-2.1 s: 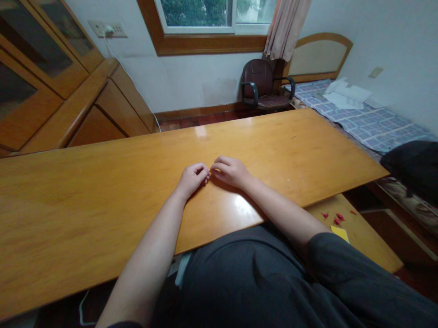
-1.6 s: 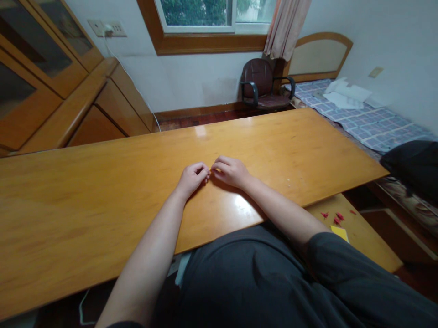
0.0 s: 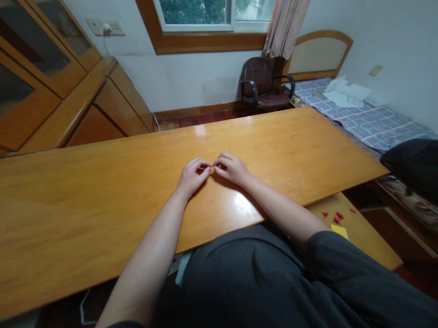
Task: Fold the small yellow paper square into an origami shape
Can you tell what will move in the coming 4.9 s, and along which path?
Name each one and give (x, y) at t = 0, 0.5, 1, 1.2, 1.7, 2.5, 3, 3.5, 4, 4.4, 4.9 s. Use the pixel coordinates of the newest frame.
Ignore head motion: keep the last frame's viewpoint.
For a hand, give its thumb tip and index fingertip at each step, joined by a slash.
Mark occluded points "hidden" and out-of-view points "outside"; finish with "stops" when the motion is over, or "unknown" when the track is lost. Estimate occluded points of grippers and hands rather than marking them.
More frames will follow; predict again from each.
folded yellow origami paper: (212, 169) (221, 160) (216, 164) (214, 164) stops
right hand: (215, 167)/(214, 168) (228, 157)/(224, 155) (219, 167)/(219, 167) (218, 166)/(218, 167) (217, 165)/(217, 166) (216, 167)/(216, 167) (216, 168)/(215, 169) stops

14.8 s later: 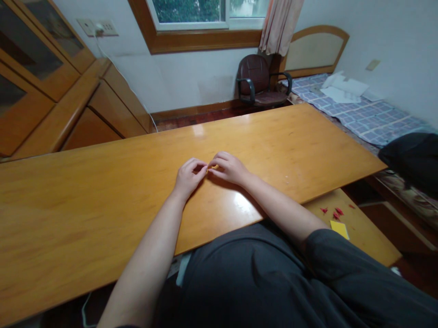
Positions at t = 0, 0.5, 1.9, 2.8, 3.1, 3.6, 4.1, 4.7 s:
right hand: (210, 170)/(210, 169) (212, 169)/(213, 169) (212, 167)/(208, 165) (214, 167)/(211, 158) (214, 166)/(211, 156) (214, 170)/(208, 157) (210, 167)/(209, 165) (211, 166)/(207, 165)

